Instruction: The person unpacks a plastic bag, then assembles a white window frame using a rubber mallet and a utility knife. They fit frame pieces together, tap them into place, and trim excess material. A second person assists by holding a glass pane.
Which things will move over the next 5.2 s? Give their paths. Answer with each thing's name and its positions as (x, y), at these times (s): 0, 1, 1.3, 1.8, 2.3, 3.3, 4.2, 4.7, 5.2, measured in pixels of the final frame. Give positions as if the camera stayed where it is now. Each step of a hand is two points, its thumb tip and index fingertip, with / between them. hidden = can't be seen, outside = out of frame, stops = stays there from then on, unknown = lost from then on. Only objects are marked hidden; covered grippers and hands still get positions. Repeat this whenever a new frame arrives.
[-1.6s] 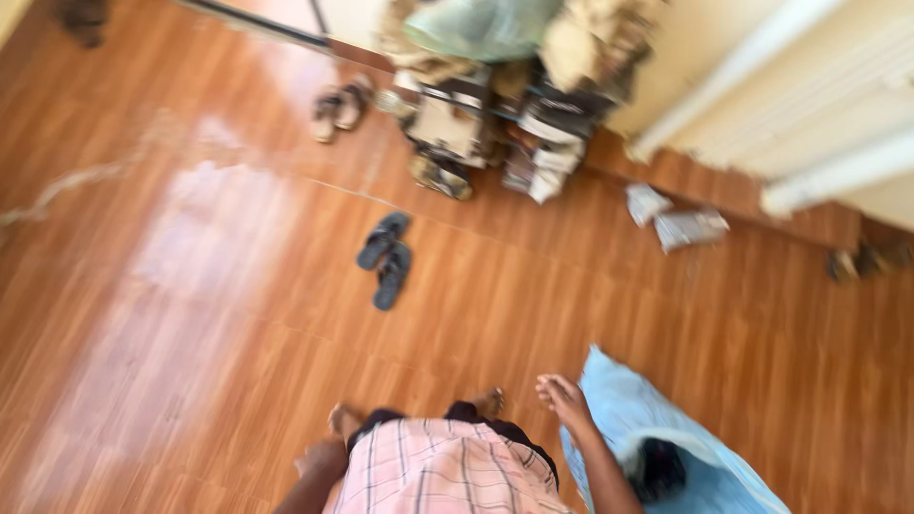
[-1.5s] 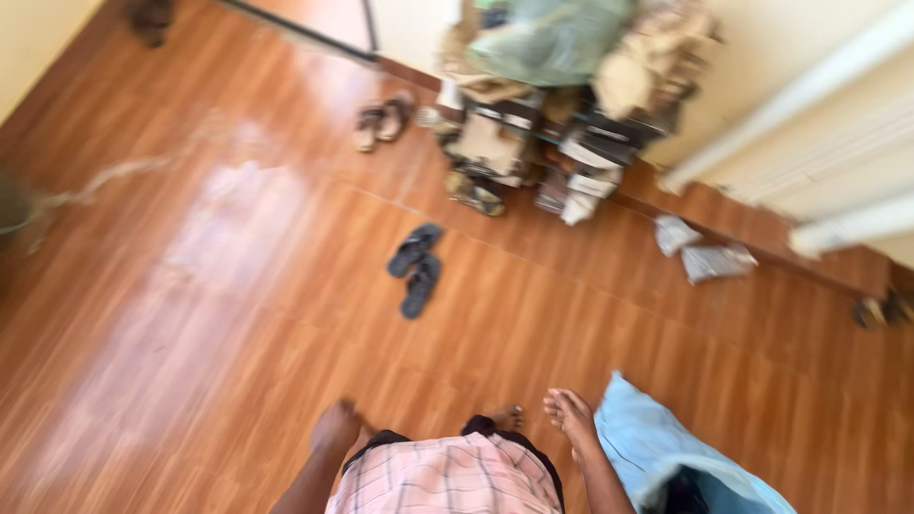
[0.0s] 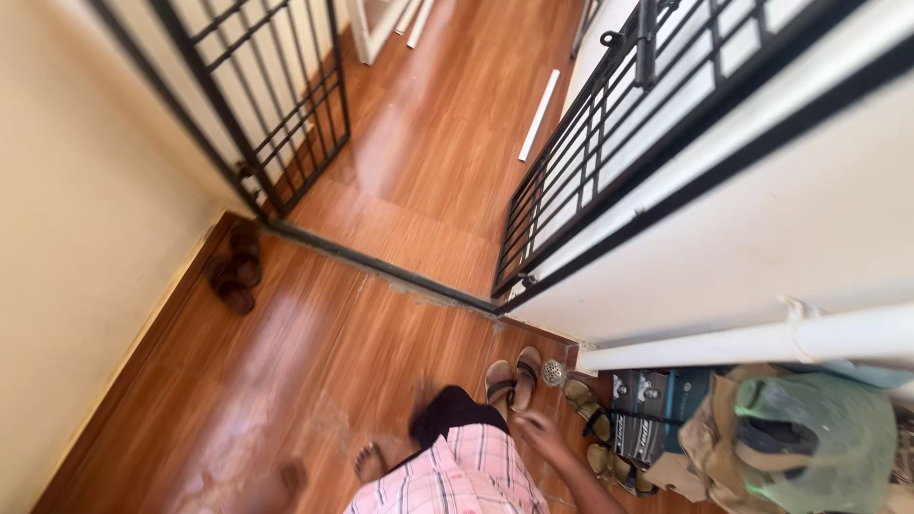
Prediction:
white window frame with frosted glass: (374, 21) (374, 21) (374, 21) (374, 21) outside outside outside outside outside
left hand: (309, 436)/(303, 436) (376, 14)/(366, 20) outside outside outside outside outside stops
right hand: (507, 409)/(503, 409) (513, 66)/(512, 74) (500, 74)/(498, 82) outside outside outside outside outside outside

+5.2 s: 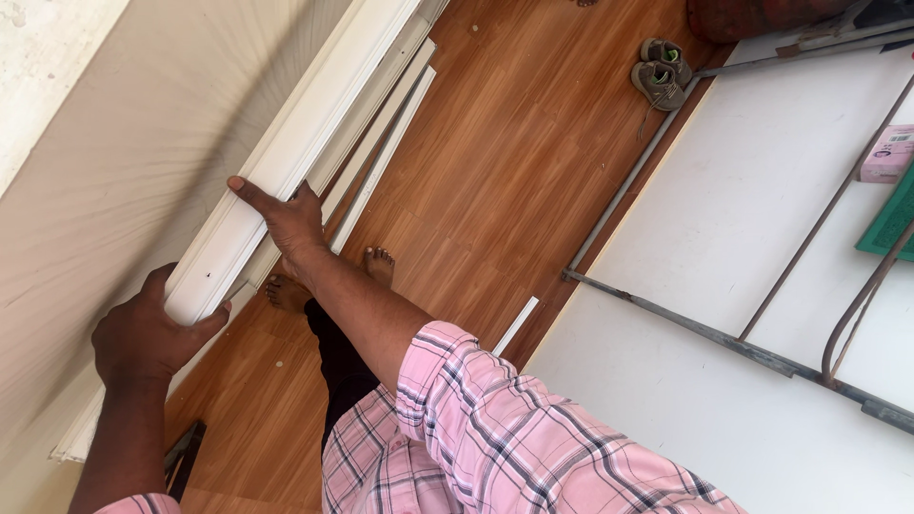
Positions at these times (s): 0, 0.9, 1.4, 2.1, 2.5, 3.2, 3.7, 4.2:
white window frame with frosted glass: (297, 154) (301, 154) (301, 153) (312, 146) (306, 133) (313, 138) (322, 130) (322, 133)
left hand: (230, 312)/(171, 272) (233, 318)/(174, 275) (231, 316)/(175, 277) (234, 316)/(175, 274) (229, 306)/(171, 264) (238, 294)/(184, 244) (253, 294)/(197, 241) (255, 295)/(191, 243)
right hand: (230, 183)/(259, 180) (233, 189)/(265, 184) (233, 187)/(260, 183) (237, 184)/(265, 178) (233, 176)/(269, 171) (246, 158)/(304, 159) (256, 150)/(284, 154) (254, 152)/(290, 147)

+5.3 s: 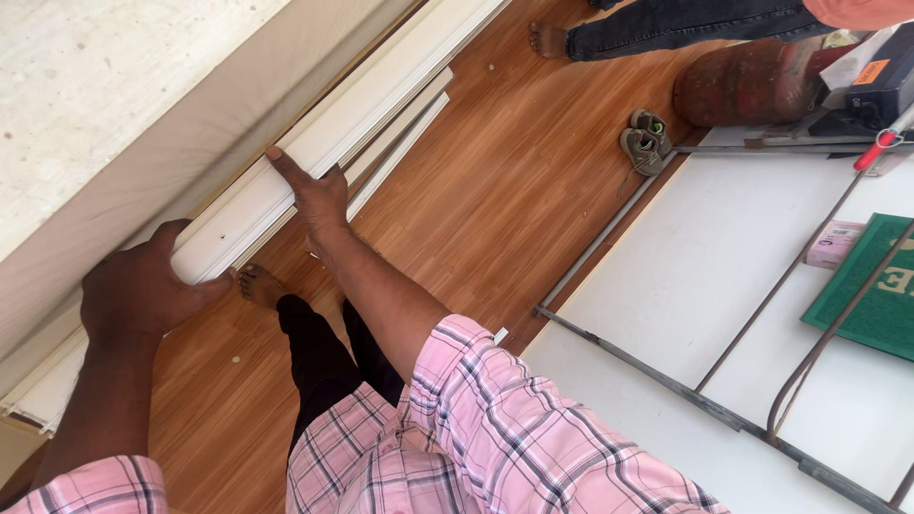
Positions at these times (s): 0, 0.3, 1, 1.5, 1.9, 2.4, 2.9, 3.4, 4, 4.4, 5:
white window frame with frosted glass: (328, 143) (330, 146) (335, 137) (337, 137) (338, 136) (341, 139) (327, 132) (326, 121) (305, 141) (304, 147) (290, 150)
left hand: (236, 287)/(176, 231) (242, 286)/(178, 229) (246, 286)/(189, 226) (248, 282)/(195, 222) (247, 278)/(194, 220) (244, 273)/(192, 206) (233, 267)/(185, 206) (226, 261)/(178, 207) (225, 259)/(174, 200) (243, 253)/(182, 184) (230, 231)/(179, 188)
right hand: (269, 152)/(294, 150) (268, 151)/(302, 153) (274, 150)/(306, 148) (276, 148)/(304, 147) (277, 144)/(306, 145) (272, 136)/(304, 143) (378, 323)/(396, 306) (406, 376)/(411, 370) (418, 386)/(420, 383) (394, 336)/(404, 319) (343, 174)/(279, 111)

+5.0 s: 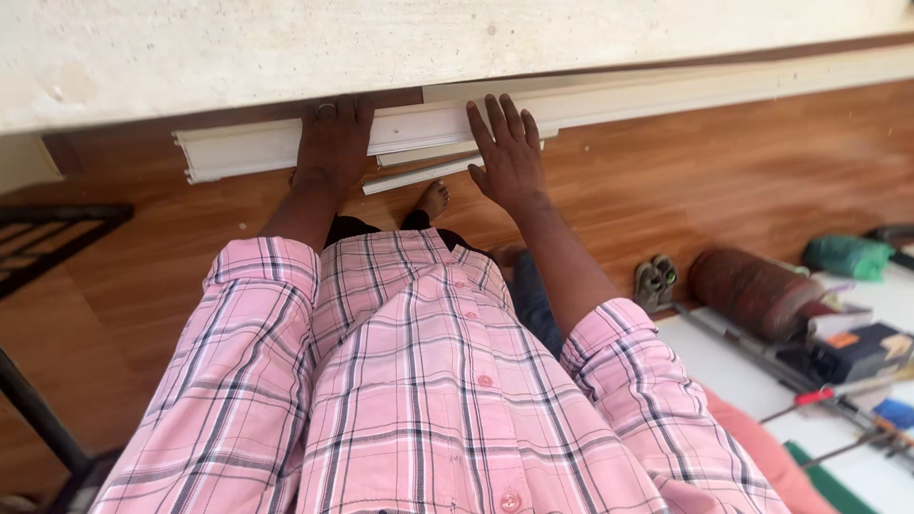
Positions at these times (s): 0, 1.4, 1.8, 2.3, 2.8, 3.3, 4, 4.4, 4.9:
white window frame with frosted glass: (428, 121) (690, 135) stops
small red-tipped mallet with black grip: hidden outside outside (794, 189) (624, 136) (677, 135) (739, 157) (730, 159) (764, 192)
yellow and grey handled chisel knife: hidden outside outside outside (525, 263) (560, 232) (641, 232) (633, 231) (636, 248)
left hand: (364, 150)/(358, 99) (890, 90)/outside outside outside (530, 255)/(519, 256) (559, 243)/(533, 230) (642, 243)/(616, 239) (632, 243)/(609, 239) (634, 255)/(616, 252)
right hand: (473, 171)/(472, 104) outside outside (781, 201)/(776, 185) (673, 125)/(688, 104) (733, 129)/(753, 108) (791, 153)/(812, 133) (782, 157)/(805, 137) (831, 197)/(847, 181)

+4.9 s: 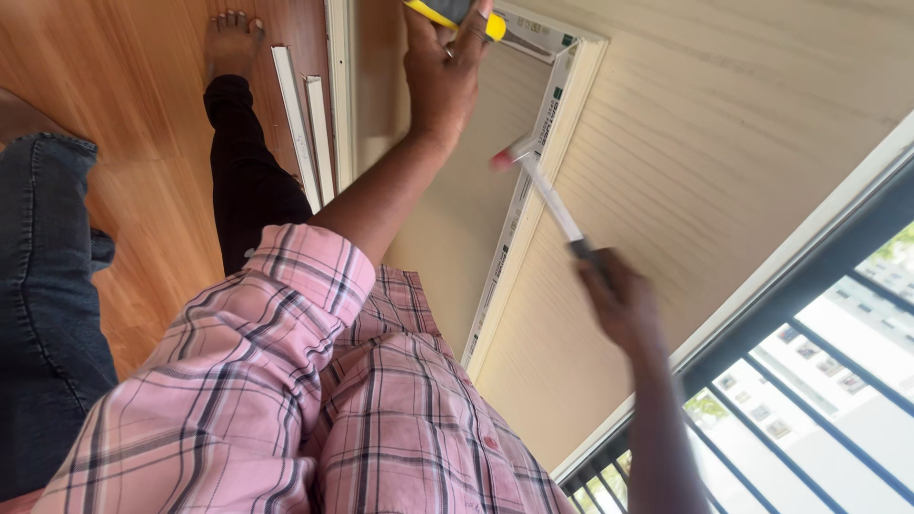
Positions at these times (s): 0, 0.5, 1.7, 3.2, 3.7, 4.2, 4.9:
small red-tipped mallet with black grip: (554, 203) outside outside outside outside outside (653, 117)
yellow and grey handled chisel knife: (478, 20) outside outside outside outside (571, 11) (551, 35)
left hand: (483, 6)/outside outside outside outside outside outside (576, 46)/(576, 19)
right hand: (581, 263)/(590, 271) (538, 31)/outside outside outside outside outside (592, 169)/(599, 180)

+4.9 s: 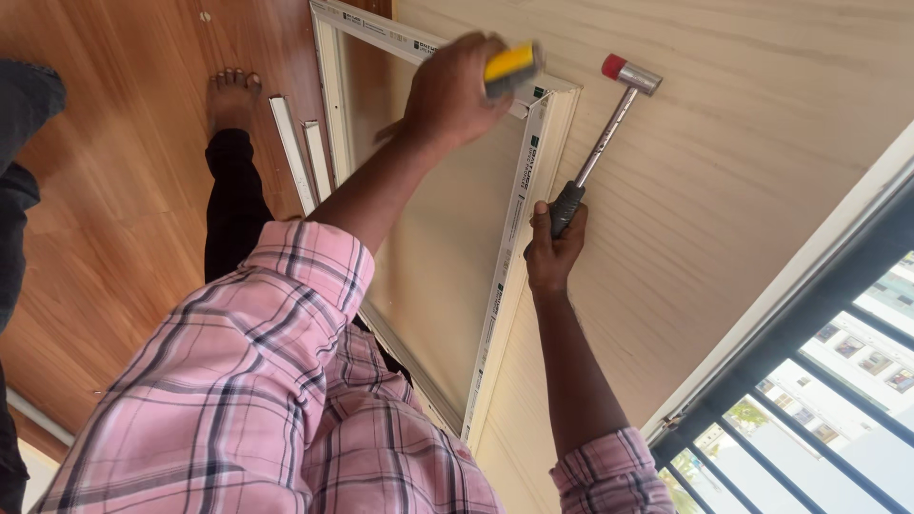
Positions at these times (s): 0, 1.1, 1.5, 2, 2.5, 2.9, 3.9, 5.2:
small red-tipped mallet with black grip: (597, 150) (531, 165) (537, 162) (542, 176) (549, 177) (545, 176) (525, 172) (540, 501)
yellow and grey handled chisel knife: (483, 81) (478, 102) (460, 166) (482, 145) (483, 122) (477, 149) (401, 300) outside
white glazing bead strip: (417, 60) (417, 60) (417, 60) hidden hidden hidden (363, 191) (341, 390)
left hand: (508, 90)/(505, 66) (488, 112)/(488, 91) (466, 178)/(488, 155) (489, 147)/(503, 107) (495, 126)/(496, 102) (488, 144)/(496, 129) (415, 301)/(416, 296) outside
right hand: (542, 202)/(552, 213) (505, 205)/(524, 202) (507, 204)/(527, 194) (508, 206)/(531, 193) (508, 211)/(531, 196) (509, 208)/(530, 194) (503, 194)/(522, 179) outside

